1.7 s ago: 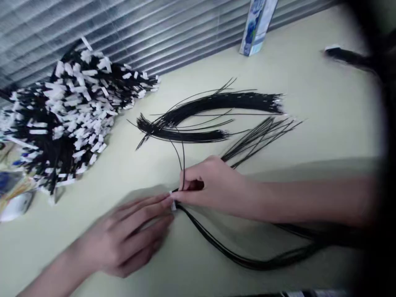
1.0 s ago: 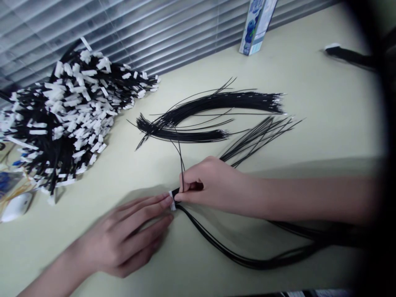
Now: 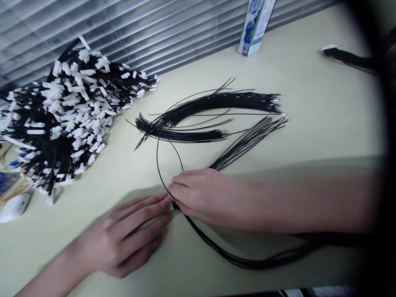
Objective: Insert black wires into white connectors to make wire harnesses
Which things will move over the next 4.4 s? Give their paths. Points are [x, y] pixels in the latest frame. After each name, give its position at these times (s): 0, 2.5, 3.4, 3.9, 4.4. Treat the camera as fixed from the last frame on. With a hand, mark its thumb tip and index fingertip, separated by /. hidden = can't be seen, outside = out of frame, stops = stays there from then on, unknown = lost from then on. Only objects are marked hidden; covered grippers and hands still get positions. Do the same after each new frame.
black wire harness with white connectors: [193, 224] [200, 183] [186, 215] [152, 233] [153, 234]
left hand: [150, 232]/[169, 220] [147, 230]/[167, 218] [172, 202]/[169, 189] [142, 212]/[135, 196] [141, 213]/[134, 203]
right hand: [180, 199]/[175, 200] outside/[265, 20] [174, 189]/[173, 189] [133, 198]/[142, 216] [157, 214]/[148, 222]

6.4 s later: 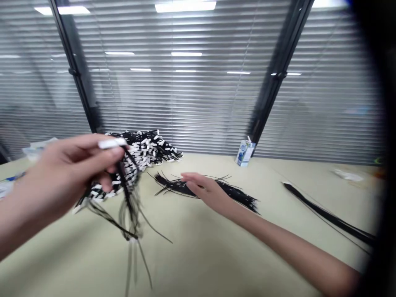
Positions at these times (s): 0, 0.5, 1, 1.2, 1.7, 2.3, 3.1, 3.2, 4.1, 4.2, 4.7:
black wire harness with white connectors: hidden [209, 204] [245, 244] [246, 255] [255, 265] [258, 276] outside outside outside outside outside
single black wire: hidden hidden hidden hidden hidden hidden hidden hidden [169, 211] [170, 212] [178, 208]
right hand: [190, 185]/[180, 177] [198, 179]/[196, 189] [223, 200]/[222, 214] [225, 221]/[220, 214] [224, 227]/[216, 225] [233, 233]/[213, 221] [220, 249]/[216, 253] [219, 249]/[216, 254] [219, 252]/[218, 253] [219, 253]/[218, 254] [228, 259]/[221, 264]

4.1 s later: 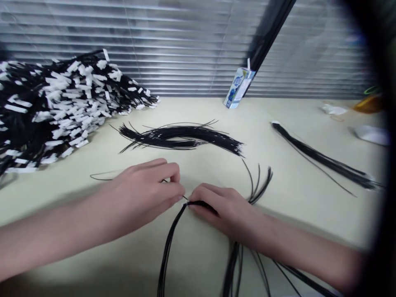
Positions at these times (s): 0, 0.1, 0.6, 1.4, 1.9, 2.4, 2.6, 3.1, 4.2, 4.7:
black wire harness with white connectors: [234, 249] [233, 248] [235, 251] [231, 254] [231, 251] [234, 252] [226, 237] [236, 163] [133, 87] [91, 19]
single black wire: [118, 178] [120, 178] [137, 170] [150, 167] [162, 166] [163, 165] [146, 159] [197, 150] hidden hidden
left hand: [176, 193]/[179, 200] [177, 194]/[176, 202] [184, 195]/[177, 202] [181, 198]/[178, 207] [187, 203]/[183, 211] [182, 198]/[179, 208] [180, 188]/[182, 194] [173, 169]/[183, 169] unknown
right hand: [193, 206]/[193, 206] [194, 208]/[193, 207] [204, 210]/[195, 216] [209, 211]/[196, 217] [210, 211]/[197, 217] [201, 210]/[195, 211] [196, 201]/[191, 186] [216, 116]/[204, 115] unknown

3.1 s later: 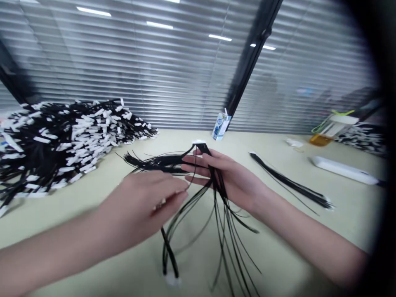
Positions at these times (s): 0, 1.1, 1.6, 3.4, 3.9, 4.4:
black wire harness with white connectors: [213, 186] [146, 149] [131, 120] hidden [274, 187] [274, 187]
left hand: [178, 190]/[184, 190] [158, 58]/[175, 82] [121, 59]/[123, 69] [170, 113]/[178, 106] [152, 200]/[191, 228] [131, 215]/[168, 240]
right hand: [203, 157]/[196, 155] [144, 76]/[160, 99] [156, 125]/[162, 142] unknown

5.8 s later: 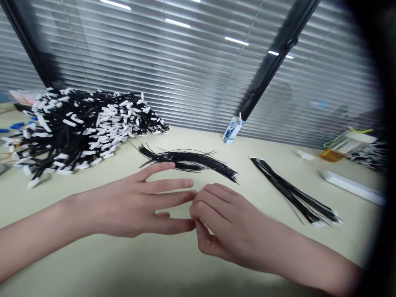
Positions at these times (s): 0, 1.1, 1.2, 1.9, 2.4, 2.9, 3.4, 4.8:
left hand: [164, 212]/[190, 224] [158, 194]/[193, 216] [156, 189]/[191, 211] [161, 233]/[186, 244] [185, 221]/[194, 210] [201, 204]/[201, 197] [110, 140]/[108, 141] [176, 210]/[170, 220]
right hand: [197, 222]/[199, 223] [211, 203]/[215, 213] [210, 195]/[221, 208] [193, 232]/[201, 247] [100, 246]/[108, 182] [109, 257]/[107, 227] [186, 178]/[179, 182] [186, 195]/[175, 190]

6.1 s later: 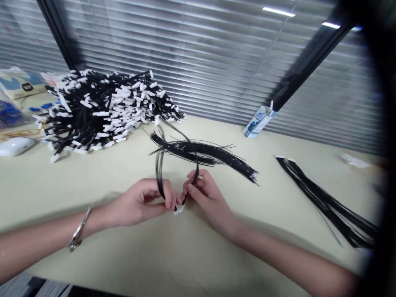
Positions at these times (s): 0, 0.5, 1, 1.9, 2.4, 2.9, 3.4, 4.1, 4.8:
black wire harness with white connectors: [161, 177] [150, 187] [117, 197] [107, 206] [95, 224] [102, 223] [128, 200] [131, 200] [131, 200]
single black wire: hidden hidden hidden [181, 170] [186, 175] [174, 177] [176, 178] [187, 179] [188, 179]
left hand: [172, 205]/[168, 210] [167, 229]/[160, 245] [168, 229]/[166, 246] [166, 234]/[152, 243] [168, 239]/[151, 245] [167, 240]/[157, 246] [171, 216]/[174, 207] [171, 218]/[171, 204] [171, 217]/[173, 204]
right hand: [189, 183]/[190, 181] [199, 168]/[195, 170] [206, 165]/[202, 164] [180, 198]/[183, 200] [187, 206]/[183, 206] [185, 215]/[179, 214] [187, 213]/[182, 213] [183, 204]/[182, 204] [181, 206]/[181, 207]

